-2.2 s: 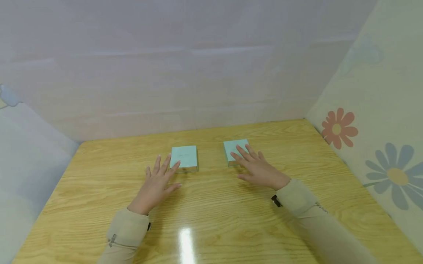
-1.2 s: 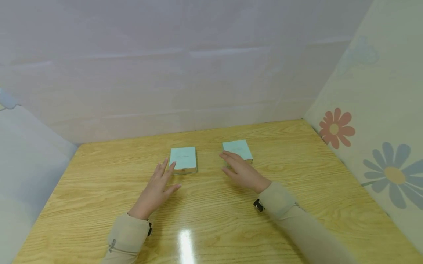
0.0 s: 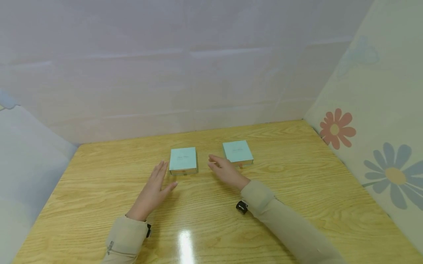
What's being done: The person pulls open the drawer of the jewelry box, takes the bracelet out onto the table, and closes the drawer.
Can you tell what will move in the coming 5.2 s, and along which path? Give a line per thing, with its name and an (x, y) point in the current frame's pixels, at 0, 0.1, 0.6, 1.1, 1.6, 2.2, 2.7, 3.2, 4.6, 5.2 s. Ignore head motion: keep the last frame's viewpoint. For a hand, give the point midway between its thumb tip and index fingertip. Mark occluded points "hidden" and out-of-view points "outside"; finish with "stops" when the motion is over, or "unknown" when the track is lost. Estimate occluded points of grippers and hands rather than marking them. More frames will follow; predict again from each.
right hand: (213, 159) (212, 159) (205, 160) (199, 157) (196, 155) (195, 149) (192, 154) (190, 158) (190, 158) unknown

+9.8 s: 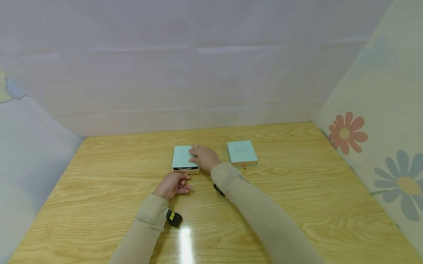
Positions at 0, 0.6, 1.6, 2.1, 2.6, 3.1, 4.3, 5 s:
left hand: (193, 176) (193, 176) (193, 177) (193, 179) (193, 180) (193, 181) (193, 184) (193, 186)

